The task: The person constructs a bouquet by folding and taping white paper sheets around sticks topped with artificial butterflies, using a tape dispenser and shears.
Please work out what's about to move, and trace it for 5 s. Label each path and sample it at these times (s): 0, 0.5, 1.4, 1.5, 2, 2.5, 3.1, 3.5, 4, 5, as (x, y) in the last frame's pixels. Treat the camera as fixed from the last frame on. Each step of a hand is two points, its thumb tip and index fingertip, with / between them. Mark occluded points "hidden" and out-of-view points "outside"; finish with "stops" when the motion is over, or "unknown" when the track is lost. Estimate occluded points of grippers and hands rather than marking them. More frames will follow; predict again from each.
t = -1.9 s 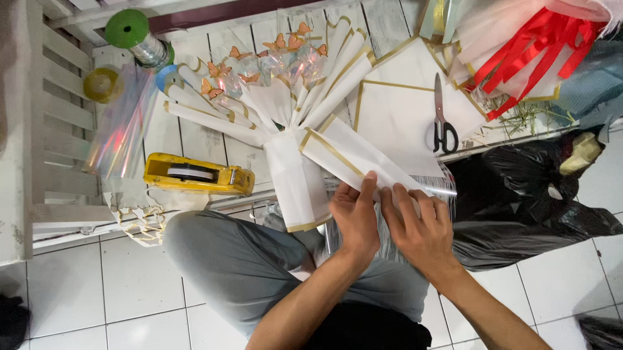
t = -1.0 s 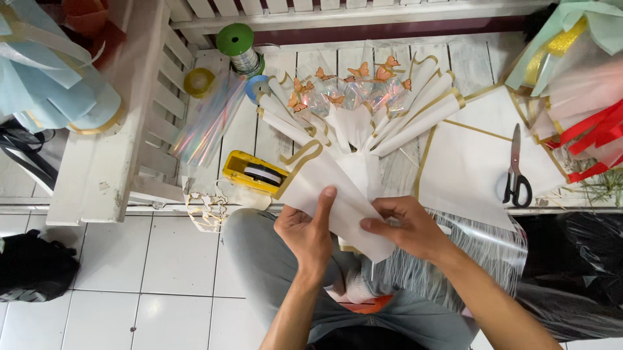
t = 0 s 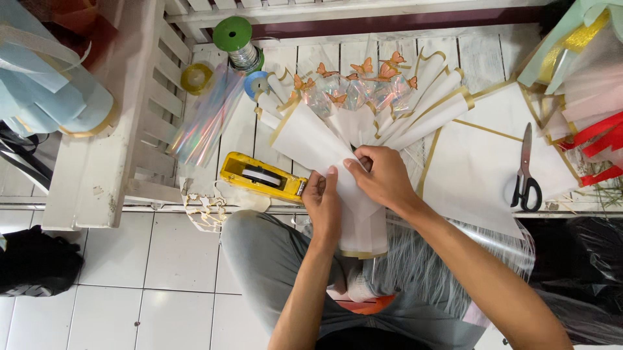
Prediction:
white gold-edged paper sheet: (323, 156) (320, 157) (317, 153) (318, 154) (323, 155) (317, 151) (314, 144) (314, 147) (330, 142) (329, 147)
left hand: (331, 174)/(335, 176) (336, 169)/(330, 175) (344, 163)/(339, 165) (344, 162)/(339, 166) (357, 162)/(337, 168) (351, 163)/(335, 168) (356, 161)/(334, 168) (352, 164)/(335, 164) stops
right hand: (353, 162)/(354, 170) (352, 162)/(354, 163) (355, 162)/(354, 163) (359, 162)/(355, 161) (364, 166)/(371, 162) (341, 157)/(327, 146) (311, 115)/(315, 109) (302, 161)/(307, 152) (371, 173)/(378, 168) (288, 126)/(278, 101)

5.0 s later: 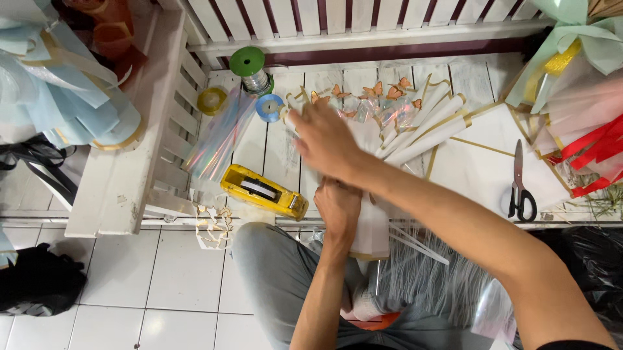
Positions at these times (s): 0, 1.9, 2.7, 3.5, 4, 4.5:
white gold-edged paper sheet: (336, 160) (341, 151) (338, 148) (341, 148) stops
left hand: (357, 179)/(344, 181) (373, 176)/(355, 177) (364, 168)/(353, 174) (364, 175)/(353, 173) (365, 171)/(357, 171) (362, 180)/(356, 182)
right hand: (300, 141)/(291, 118) (333, 208)/(334, 211) (382, 164)/(355, 152) (356, 171)/(355, 165) (299, 200)/(301, 203) (319, 206)/(330, 195)

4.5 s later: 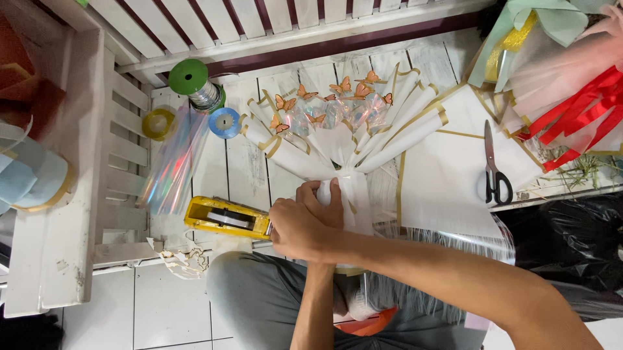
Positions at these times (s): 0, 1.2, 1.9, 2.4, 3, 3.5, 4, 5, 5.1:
butterfly bouquet wrapped in white paper: (336, 148) (336, 148) (336, 148) (336, 148) (336, 148) (336, 148) (343, 148) (328, 147) (323, 143)
white gold-edged paper sheet: (304, 165) (304, 165) (306, 165) (308, 166) (309, 163) (312, 167) (308, 171) (285, 200) (280, 194)
left hand: (330, 192)/(323, 195) (340, 192)/(333, 186) (311, 190)/(315, 190) (315, 186)/(317, 185) (318, 185)/(311, 182) (322, 185)/(312, 187) (341, 188)/(320, 189) (326, 207)/(284, 192) (326, 200)/(276, 188)
right hand: (285, 232)/(295, 219) (345, 187)/(322, 182) (338, 183)/(333, 183) (335, 187)/(336, 183) (337, 190)/(339, 184) (352, 196)/(350, 185) (336, 180)/(349, 181) (330, 204)/(341, 168) (325, 198)/(338, 164)

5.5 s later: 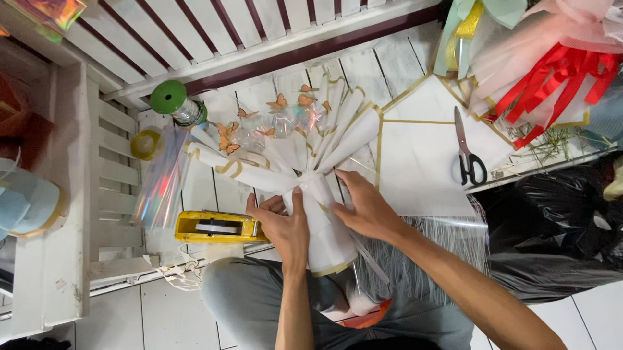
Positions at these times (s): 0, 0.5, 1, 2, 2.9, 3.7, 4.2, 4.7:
white gold-edged paper sheet: (268, 180) (254, 188) stops
white gold-edged paper sheet: (423, 167) (411, 160) (419, 204) (386, 205) (373, 217) (370, 218) (363, 203) (376, 240)
left hand: (296, 191)/(251, 194) (370, 233)/(360, 220) (411, 233)/(407, 235) (372, 224)/(384, 224) (366, 228)/(399, 223) (389, 224)/(396, 231) (396, 231)/(375, 217) (378, 238)/(377, 237)
right hand: (334, 206)/(336, 173) (416, 194)/(413, 191) (466, 230)/(485, 210) (416, 249)/(419, 254) (412, 256)/(411, 264) (407, 250)/(407, 241) (400, 229)/(398, 237) (384, 253)/(378, 234)

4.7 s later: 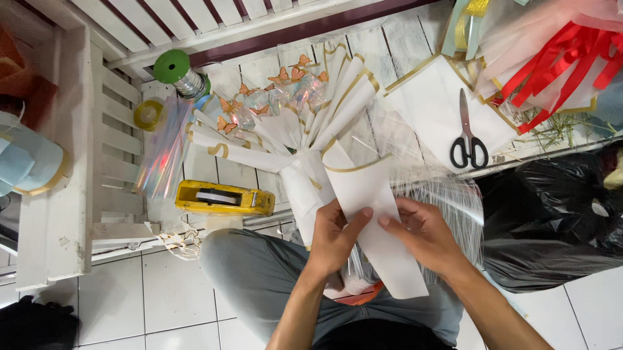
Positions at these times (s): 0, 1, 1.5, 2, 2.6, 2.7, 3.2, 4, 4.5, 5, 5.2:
butterfly bouquet wrapped in white paper: (287, 134) (287, 134) (287, 134) (287, 134) (287, 134) (287, 134) (287, 134) (300, 127) (302, 128) (300, 131) (297, 132)
white gold-edged paper sheet: (258, 159) (258, 159) (258, 159) (258, 159) (258, 159) (258, 159) (258, 159) (265, 167) (262, 178) (263, 185) (261, 187)
white gold-edged paper sheet: (372, 216) (324, 149) (320, 150) (319, 146) (317, 154) (317, 147) (321, 143) (354, 148) (361, 158) (364, 168) (363, 169)
left hand: (373, 209)/(372, 208) (316, 166)/(298, 154) (308, 167)/(304, 162) (307, 168)/(299, 159) (300, 169)/(294, 156) (299, 169)/(294, 156) (289, 177)/(279, 172) (313, 179)/(284, 177) (316, 170)/(282, 156) (317, 174)/(284, 156) (319, 175)/(285, 158)
right hand: (378, 225)/(373, 206) (321, 152)/(321, 150) (322, 153)/(323, 157) (320, 150)/(323, 149) (316, 156)/(324, 160) (302, 157)/(313, 156) (293, 158)/(309, 156) (306, 162)/(323, 147) (304, 161)/(337, 138) (306, 166)/(338, 142) (305, 169)/(333, 143)

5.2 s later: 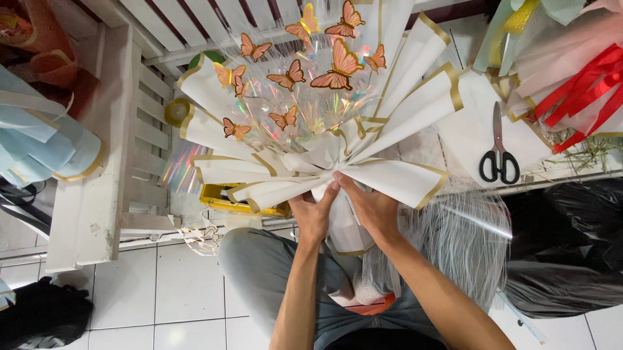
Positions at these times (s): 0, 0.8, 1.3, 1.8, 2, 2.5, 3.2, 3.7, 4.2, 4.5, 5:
butterfly bouquet wrapped in white paper: (323, 138) (327, 137) (332, 143) (337, 112) (330, 115) (327, 128) (353, 125) (361, 125) (364, 117) (362, 116) (370, 118)
white gold-edged paper sheet: (284, 190) (288, 189) (290, 197) (288, 164) (296, 166) (287, 193) (301, 183) (301, 174) (303, 162) (301, 159) (308, 166)
white gold-edged paper sheet: (389, 180) (395, 178) (403, 186) (401, 171) (396, 164) (399, 150) (430, 170) (421, 179) (423, 169) (422, 172) (433, 175)
left hand: (344, 183)/(310, 163) (351, 184)/(315, 162) (352, 192)/(323, 167) (360, 189)/(320, 189) (424, 206)/(438, 210) (429, 175)/(399, 149) (349, 199)/(318, 183) (348, 179)/(322, 151) (354, 174)/(322, 143) (357, 174)/(321, 144) (360, 179)/(327, 142)
right hand: (333, 176)/(362, 152) (337, 175)/(359, 154) (345, 176)/(347, 159) (350, 151)/(340, 153) (370, 160)/(356, 159) (379, 187)/(367, 171) (361, 174)/(366, 155) (357, 177)/(355, 160) (359, 169)/(359, 143) (357, 174)/(354, 150) (365, 167)/(360, 158)

